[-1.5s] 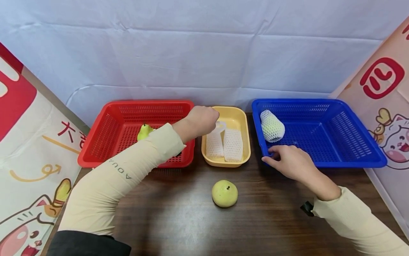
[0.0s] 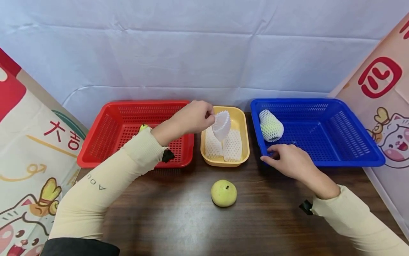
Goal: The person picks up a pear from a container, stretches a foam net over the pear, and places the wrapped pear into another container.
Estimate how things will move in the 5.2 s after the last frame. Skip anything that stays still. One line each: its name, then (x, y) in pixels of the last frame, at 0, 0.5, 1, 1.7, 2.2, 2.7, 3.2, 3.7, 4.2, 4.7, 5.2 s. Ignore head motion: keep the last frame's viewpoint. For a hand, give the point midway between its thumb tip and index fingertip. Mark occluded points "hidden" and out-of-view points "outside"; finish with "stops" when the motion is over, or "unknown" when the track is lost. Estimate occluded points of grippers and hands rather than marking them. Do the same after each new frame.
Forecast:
white foam net sleeve: (222, 125) (225, 128) (234, 126) (242, 133) (239, 126) (238, 129) (236, 133) (235, 133) (235, 134) (231, 135) (231, 135)
left hand: (215, 120) (216, 124) (225, 127) (236, 140) (238, 142) (237, 145) (236, 142) (223, 119) (225, 127) stops
right hand: (268, 156) (268, 153) (260, 146) (248, 148) (256, 150) (259, 149) (260, 149) (258, 149) stops

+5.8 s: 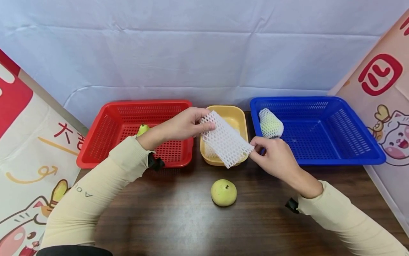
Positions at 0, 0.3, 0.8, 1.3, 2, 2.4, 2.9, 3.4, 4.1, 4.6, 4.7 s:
white foam net sleeve: (226, 139) (224, 141) (223, 146) (223, 159) (226, 172) (227, 178) (227, 181) (228, 181) (235, 181) stops
left hand: (219, 129) (218, 132) (216, 141) (215, 158) (220, 177) (224, 183) (221, 188) (227, 185) (227, 169) (230, 186) (229, 184)
right hand: (255, 151) (254, 154) (250, 162) (246, 174) (245, 184) (245, 186) stops

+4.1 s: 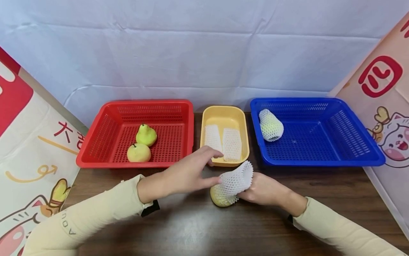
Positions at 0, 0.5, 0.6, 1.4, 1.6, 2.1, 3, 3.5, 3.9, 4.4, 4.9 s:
white foam net sleeve: (235, 181) (234, 179) (233, 179) (230, 183) (226, 183) (224, 185) (223, 186) stops
left hand: (227, 169) (229, 187) (229, 185) (226, 191) (224, 191) (223, 192) (222, 191) (221, 192) stops
right hand: (242, 190) (242, 189) (243, 189) (243, 193) (240, 194) (234, 190) (237, 190) (235, 193) (234, 187) (234, 189) (235, 191)

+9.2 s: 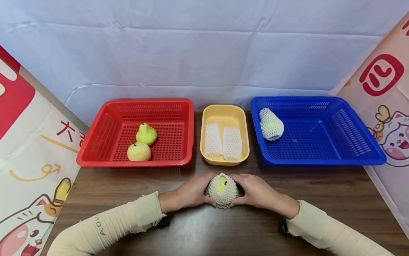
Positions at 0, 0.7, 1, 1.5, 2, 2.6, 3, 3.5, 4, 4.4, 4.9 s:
white foam net sleeve: (222, 191) (223, 180) (224, 172) (225, 169) (225, 169) (225, 169) (227, 171) (229, 172) (234, 169) (242, 162) (255, 143)
round yellow-green pear: (222, 191) (223, 178) (224, 169) (225, 165) (225, 165) (225, 166) (227, 167) (229, 169) (234, 165) (242, 159) (255, 140)
left hand: (224, 190) (223, 179) (222, 171) (223, 166) (223, 167) (223, 168) (224, 170) (225, 171) (213, 157) (193, 150) (188, 162)
right hand: (232, 190) (232, 179) (234, 173) (235, 167) (234, 165) (233, 165) (233, 168) (236, 169) (242, 164) (249, 157) (263, 138)

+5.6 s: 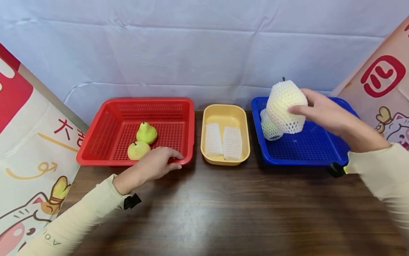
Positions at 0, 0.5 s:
white foam net sleeve: (287, 107) (301, 102)
round yellow-green pear: (286, 104) (301, 101)
right hand: (292, 102) (306, 98)

